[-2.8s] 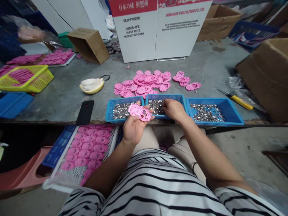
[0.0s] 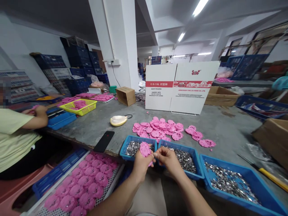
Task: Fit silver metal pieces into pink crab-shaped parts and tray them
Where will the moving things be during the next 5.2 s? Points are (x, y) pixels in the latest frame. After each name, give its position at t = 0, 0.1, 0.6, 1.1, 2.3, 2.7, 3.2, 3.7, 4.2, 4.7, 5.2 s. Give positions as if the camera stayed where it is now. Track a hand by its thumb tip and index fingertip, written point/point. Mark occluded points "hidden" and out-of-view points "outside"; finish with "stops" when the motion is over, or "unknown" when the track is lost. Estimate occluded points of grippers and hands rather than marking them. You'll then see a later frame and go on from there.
pink crab-shaped plastic part: (146, 151) (146, 150) (147, 151) (150, 155) (145, 149) (147, 155) stops
left hand: (157, 153)/(151, 145) (158, 153)/(151, 145) (158, 153)/(152, 147) (160, 156)/(155, 151) (148, 152)/(148, 141) (154, 165)/(148, 147) (156, 167)/(149, 149) (155, 164)/(149, 148) (156, 164)/(149, 148) stops
right hand: (150, 152)/(156, 156) (151, 153)/(156, 157) (155, 152)/(159, 157) (154, 157)/(162, 158) (157, 152)/(161, 157) (152, 154)/(156, 159) stops

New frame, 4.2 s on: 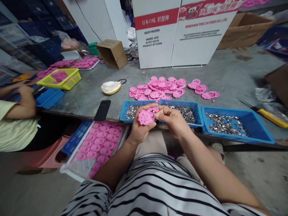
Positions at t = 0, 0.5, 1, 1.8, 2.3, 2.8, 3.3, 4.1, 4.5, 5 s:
pink crab-shaped plastic part: (148, 116) (148, 115) (149, 115) (148, 116) (162, 122) (174, 132) (174, 133) (176, 131) (174, 125) (173, 125)
small silver metal piece: hidden hidden hidden hidden hidden hidden hidden hidden (193, 131) (182, 135)
left hand: (157, 123)/(149, 109) (158, 123)/(150, 109) (158, 123)/(151, 108) (154, 119)/(148, 104) (162, 121)/(165, 117) (177, 133)/(178, 127) (177, 135)/(178, 127) (179, 133)/(180, 125) (189, 133)/(176, 118) (190, 133)/(173, 117)
right hand: (153, 114)/(157, 119) (153, 114)/(158, 118) (152, 114)/(157, 118) (215, 117)/(213, 116) (217, 124)/(212, 125) (221, 124)/(215, 128) (223, 119)/(226, 121) (225, 114)/(228, 118) (190, 132)/(196, 135) (178, 135)/(189, 135)

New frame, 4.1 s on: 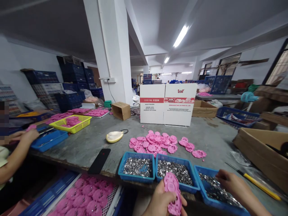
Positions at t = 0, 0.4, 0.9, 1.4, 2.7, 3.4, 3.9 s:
pink crab-shaped plastic part: (173, 192) (171, 185) (170, 185) (164, 185) (165, 188) (165, 191) (164, 191)
small silver metal piece: hidden (186, 191) (179, 197) (172, 193) (168, 189) (168, 191) (166, 187)
left hand: (176, 195)/(176, 185) (185, 195)/(171, 176) (186, 196)/(169, 176) (175, 194)/(167, 179) (165, 180)/(167, 178) (167, 183)/(168, 179) (169, 196)/(167, 181)
right hand: (213, 175)/(217, 180) (182, 190)/(190, 197) (175, 196)/(185, 198) (171, 190)/(177, 200) (167, 187)/(171, 195) (167, 191)/(173, 200) (166, 189)/(167, 194)

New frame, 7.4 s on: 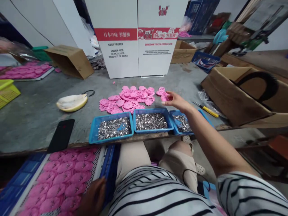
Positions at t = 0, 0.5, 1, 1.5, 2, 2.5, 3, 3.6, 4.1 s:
pink crab-shaped plastic part: (167, 98) (131, 136) (129, 132) (138, 140) (139, 140) (139, 136) (138, 136) (141, 140) (142, 141)
small silver metal piece: hidden hidden hidden hidden (153, 118) (149, 139) (148, 138) (144, 143) (145, 144)
left hand: (107, 183)/(110, 174) (133, 136)/(132, 127) (126, 127)/(134, 127) (136, 136)/(140, 135) (144, 137)/(143, 136) (150, 142)/(142, 135) (149, 141)/(142, 136) (138, 135)/(143, 134) (143, 138)/(144, 135)
right hand: (160, 104)/(164, 93) (140, 138)/(136, 123) (155, 121)/(153, 122) (155, 118)/(152, 118) (150, 119)/(153, 122) (147, 141)/(153, 141) (147, 138)/(150, 141) (143, 142)/(148, 147) (154, 124)/(153, 123)

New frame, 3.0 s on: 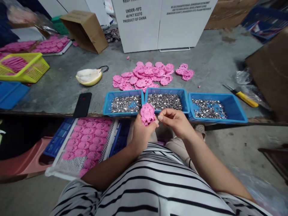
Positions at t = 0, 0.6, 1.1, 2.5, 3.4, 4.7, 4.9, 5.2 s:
pink crab-shaped plastic part: (148, 114) (151, 118) (152, 119) (157, 121) (157, 122) (144, 113) (145, 114) (147, 113)
small silver metal piece: (158, 117) (153, 121) (155, 122) hidden hidden hidden hidden hidden
left hand: (159, 120)/(152, 115) (148, 112)/(154, 113) (153, 116)/(155, 114) (165, 130)/(160, 117) (164, 131)/(160, 118) (158, 118)/(148, 112) (158, 117)/(149, 112) (152, 116)/(149, 101)
right hand: (157, 117)/(160, 121) (153, 120)/(157, 126) (167, 105)/(167, 104) (171, 100)/(169, 100) (171, 99)/(168, 98) (157, 117)/(159, 117) (155, 117)/(160, 121) (158, 114)/(161, 119)

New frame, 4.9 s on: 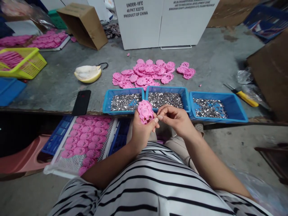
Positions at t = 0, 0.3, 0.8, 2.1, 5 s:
pink crab-shaped plastic part: (146, 112) (149, 112) (149, 116) (147, 123) (140, 117)
left hand: (159, 116)/(150, 111) (154, 115)/(150, 100) (159, 124)/(151, 102) (157, 129)/(151, 106) (156, 116)/(148, 111)
right hand: (157, 116)/(161, 119) (159, 113)/(162, 118) (157, 116)/(161, 121) (135, 104)/(131, 102) (149, 116)/(154, 118)

